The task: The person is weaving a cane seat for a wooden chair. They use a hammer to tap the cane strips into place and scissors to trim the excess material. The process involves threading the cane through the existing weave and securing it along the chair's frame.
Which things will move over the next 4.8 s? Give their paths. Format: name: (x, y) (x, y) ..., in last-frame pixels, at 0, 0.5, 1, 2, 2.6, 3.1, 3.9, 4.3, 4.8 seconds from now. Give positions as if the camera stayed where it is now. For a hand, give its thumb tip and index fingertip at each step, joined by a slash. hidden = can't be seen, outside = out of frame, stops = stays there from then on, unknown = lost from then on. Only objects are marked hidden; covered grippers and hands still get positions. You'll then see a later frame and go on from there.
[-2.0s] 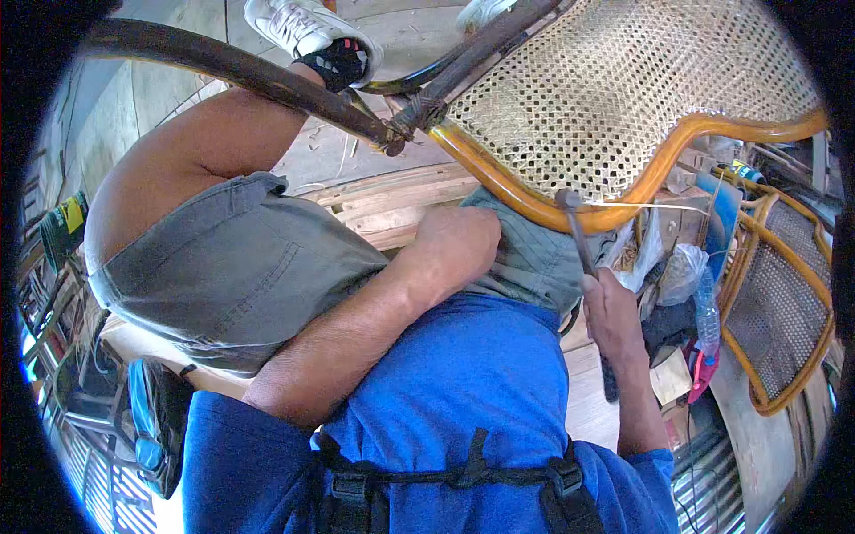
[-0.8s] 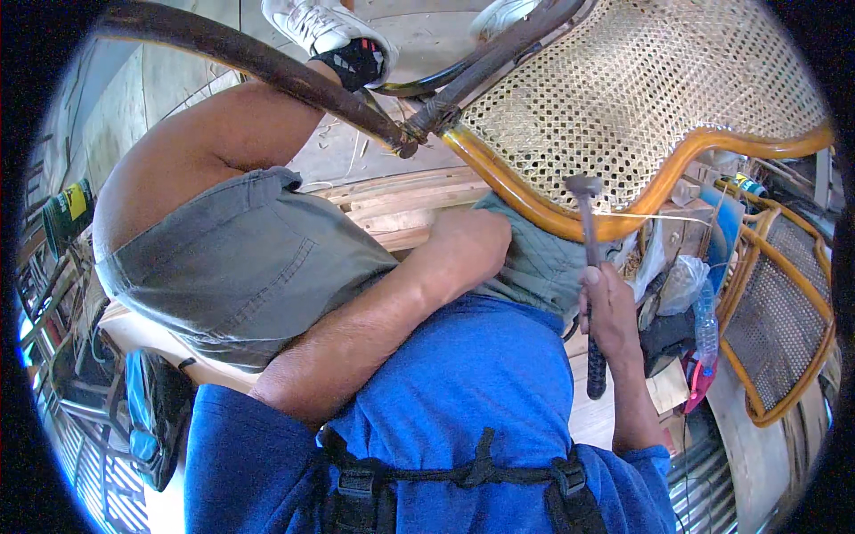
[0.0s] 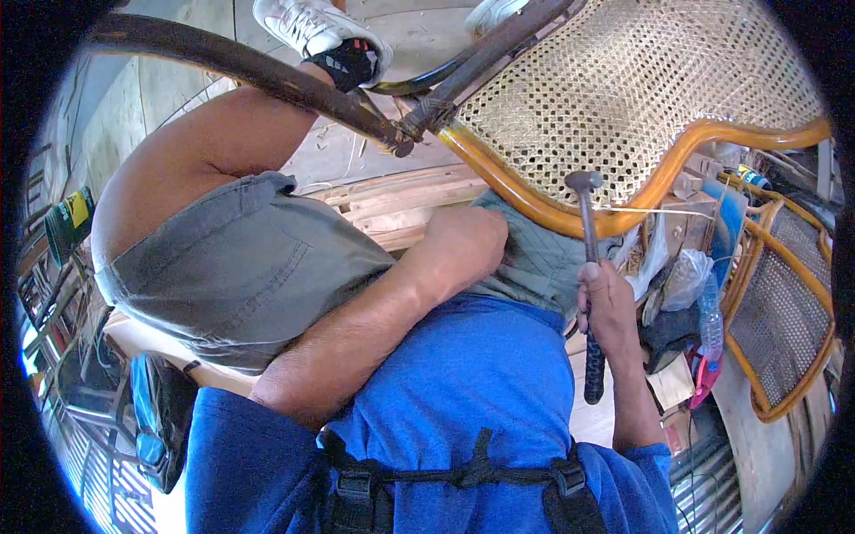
metal hammer with black grip: (592, 274) (628, 306) hidden hidden hidden hidden hidden hidden hidden
long thin cane strip: (652, 210) (652, 210) (652, 210) (652, 210) (652, 210) (652, 210) (652, 210) (687, 176) (690, 190)
small wooden peg: hidden hidden hidden (598, 267) (598, 263) (593, 266) (624, 262) hidden hidden
left hand: (492, 243)/(481, 240) (508, 243)/(488, 236) (559, 274)/(545, 272) (591, 259)/(589, 278) (591, 261)/(584, 274) (582, 263)/(574, 285) (621, 205)/(612, 200) (645, 224)/(643, 211) (646, 202)/(645, 196)
right hand: (588, 266)/(580, 287) (627, 303)/(614, 304) (562, 335)/(566, 332) (601, 275)/(605, 266) (605, 268)/(602, 257) (597, 269)/(594, 262) (631, 265)/(628, 261) (626, 245)/(628, 232) (620, 221)/(617, 209)

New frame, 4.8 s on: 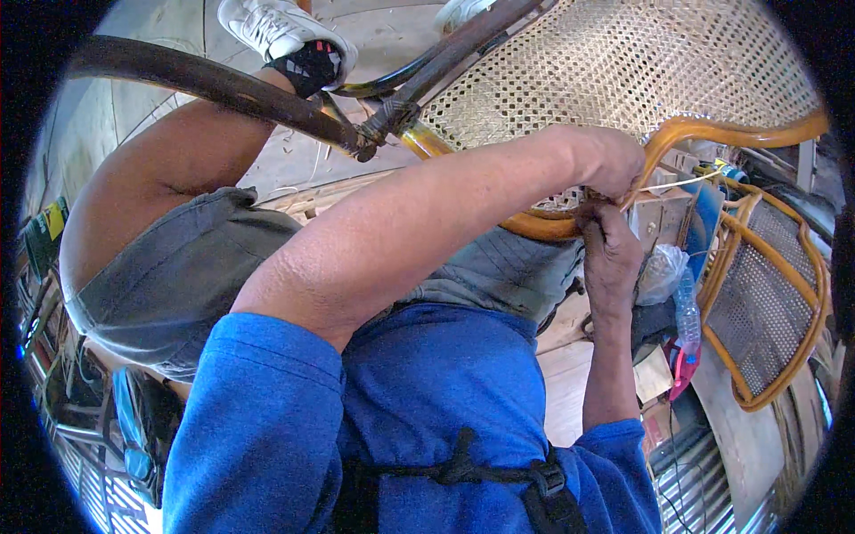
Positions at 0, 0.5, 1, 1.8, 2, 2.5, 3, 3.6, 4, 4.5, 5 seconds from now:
metal hammer with black grip: hidden hidden hidden hidden hidden hidden (560, 303) (603, 316) (612, 287) (599, 288) (596, 281)
long thin cane strip: (664, 184) (662, 183) (676, 216) (685, 239) (683, 239) (649, 201) (643, 197) (675, 212) (675, 206) stops
left hand: (617, 199)/(616, 192) (621, 201)/(627, 193) (629, 206)/(627, 203) (645, 222)/(643, 215) (642, 220)/(642, 212) (600, 138)/(593, 133) (614, 192)/(606, 184) (623, 207)/(630, 207) stops
right hand: (589, 219)/(587, 207) (582, 216)/(582, 206) (568, 206)/(582, 196) (580, 230)/(588, 204) (581, 229)/(587, 208) (595, 211)/(592, 194) (551, 296)/(559, 297) (592, 321)/(588, 319) (601, 302)/(616, 278) (591, 294)/(600, 287) (588, 287)/(595, 283)

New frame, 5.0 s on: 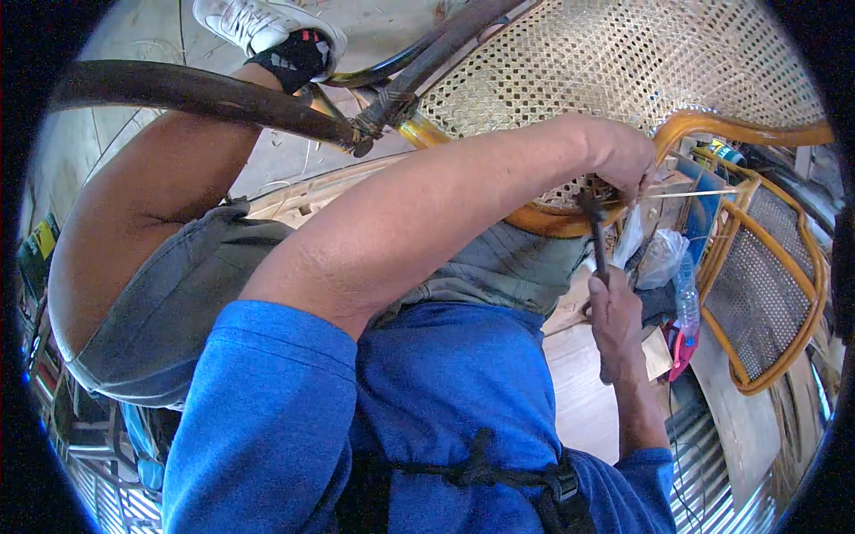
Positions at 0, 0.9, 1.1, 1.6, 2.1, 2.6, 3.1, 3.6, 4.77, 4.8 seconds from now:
metal hammer with black grip: (601, 274) hidden hidden hidden (562, 306) (562, 306) (562, 306) (562, 306) hidden hidden
scissors with black loop handles: (557, 302) (557, 302) (557, 302) (557, 302) (557, 302) (531, 305) (569, 325) (573, 320) (556, 326) (556, 326)
long thin cane strip: (675, 195) (622, 187) (626, 190) (640, 193) (632, 192) stops
small wooden peg: hidden hidden hidden hidden (610, 284) (586, 265) (594, 263) (598, 274) (583, 285) (584, 284)
left hand: (629, 204)/(636, 195) (630, 194)/(624, 182) (629, 181)/(615, 172) (624, 201)/(614, 199) (608, 286)/(599, 287) (586, 274)/(585, 268) (593, 272)/(587, 272) (596, 282)/(589, 282) (582, 282)/(582, 272) (582, 282)/(582, 272)
right hand: (592, 278)/(599, 272) (593, 273)/(597, 271) (606, 250)/(610, 246) (600, 249)/(599, 244) (594, 281)/(597, 272) (538, 288)/(545, 273) (572, 327)/(572, 319) (582, 306)/(571, 291) (581, 292)/(578, 286) (581, 292)/(577, 286)

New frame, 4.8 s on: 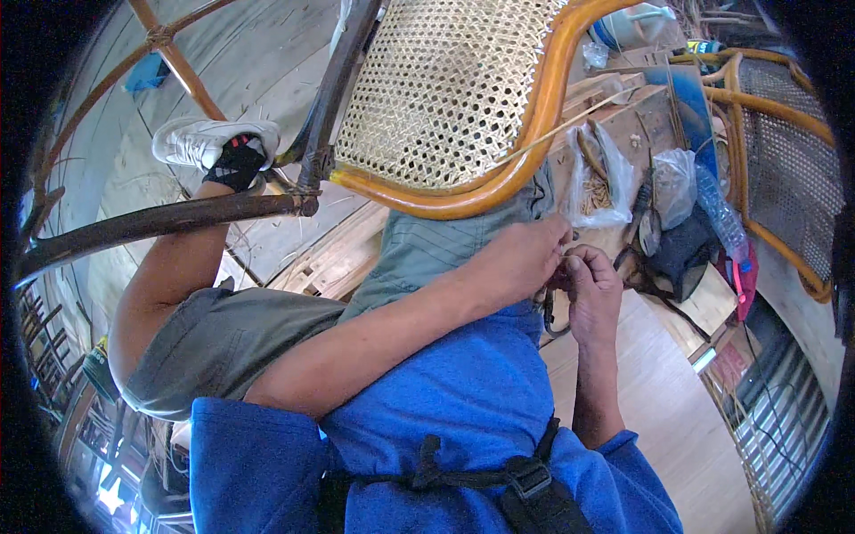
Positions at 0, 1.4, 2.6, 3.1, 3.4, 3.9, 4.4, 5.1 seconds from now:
long thin cane strip: (556, 129) (601, 89) (621, 100) (608, 83) (608, 89) (626, 105) (634, 112) (645, 109)
left hand: (558, 250)/(556, 239) (539, 140)/(545, 127) (563, 126)/(569, 122) (553, 118)/(554, 113) (555, 119)/(553, 117) (564, 122)/(564, 123) (571, 123)/(575, 120) (589, 122)/(598, 114)
right hand: (570, 261)/(565, 256) (540, 173)/(540, 160) (524, 161)/(521, 146) (528, 164)/(523, 154) (527, 165)/(521, 154) (516, 169)/(514, 150) (531, 169)/(522, 146) (542, 158)/(533, 142)

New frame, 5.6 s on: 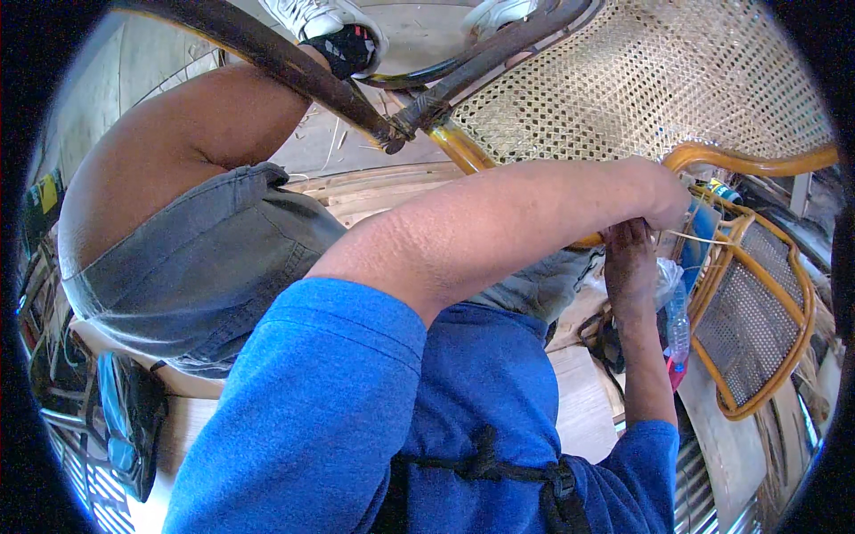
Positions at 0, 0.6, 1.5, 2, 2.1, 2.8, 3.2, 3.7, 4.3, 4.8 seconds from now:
long thin cane strip: (687, 236) (688, 236) (689, 232) (686, 232) (679, 226) (656, 218) (657, 193) (651, 186) (641, 180) (647, 187)
left hand: (653, 224)/(655, 220) (657, 222)/(654, 218) (656, 222)/(655, 219) (649, 225)/(647, 219) (651, 220)/(649, 213) (588, 212)/(586, 204) (586, 212)/(581, 201) stops
right hand: (605, 230)/(609, 214) (613, 236)/(608, 211) (612, 241)/(604, 215) (619, 237)/(622, 225) (629, 256)/(633, 248) (632, 225)/(629, 212) (631, 200)/(624, 192) (626, 198)/(620, 191) stops

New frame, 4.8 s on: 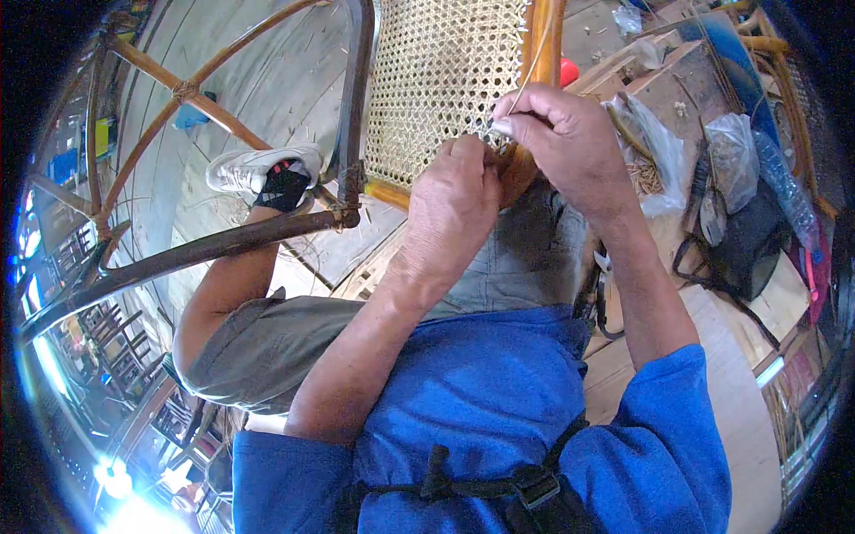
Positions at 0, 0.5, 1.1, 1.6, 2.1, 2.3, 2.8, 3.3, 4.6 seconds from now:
metal hammer with black grip: (586, 286) (600, 266) (632, 312) (521, 271) (519, 252) (523, 249) (520, 244) (538, 234) (547, 245)
long thin cane strip: (532, 69) (531, 73) (548, 41) (597, 50) (593, 47) (594, 45) (594, 49) (585, 48) (567, 87)
left hand: (489, 164)/(484, 161) (492, 162)/(477, 156) (549, 118)/(546, 101) (555, 116)/(560, 102) (562, 116)/(561, 104) (564, 118)/(563, 106) (568, 119)/(570, 104) (565, 115)/(569, 99) (485, 185)/(432, 130)
right hand: (502, 122)/(504, 113) (586, 283)/(593, 275) (633, 302)/(631, 296) (575, 249)/(583, 243) (576, 240)/(589, 230) (574, 241)/(588, 227) (573, 248)/(582, 218) (579, 238)/(590, 212) (590, 223)/(600, 210)

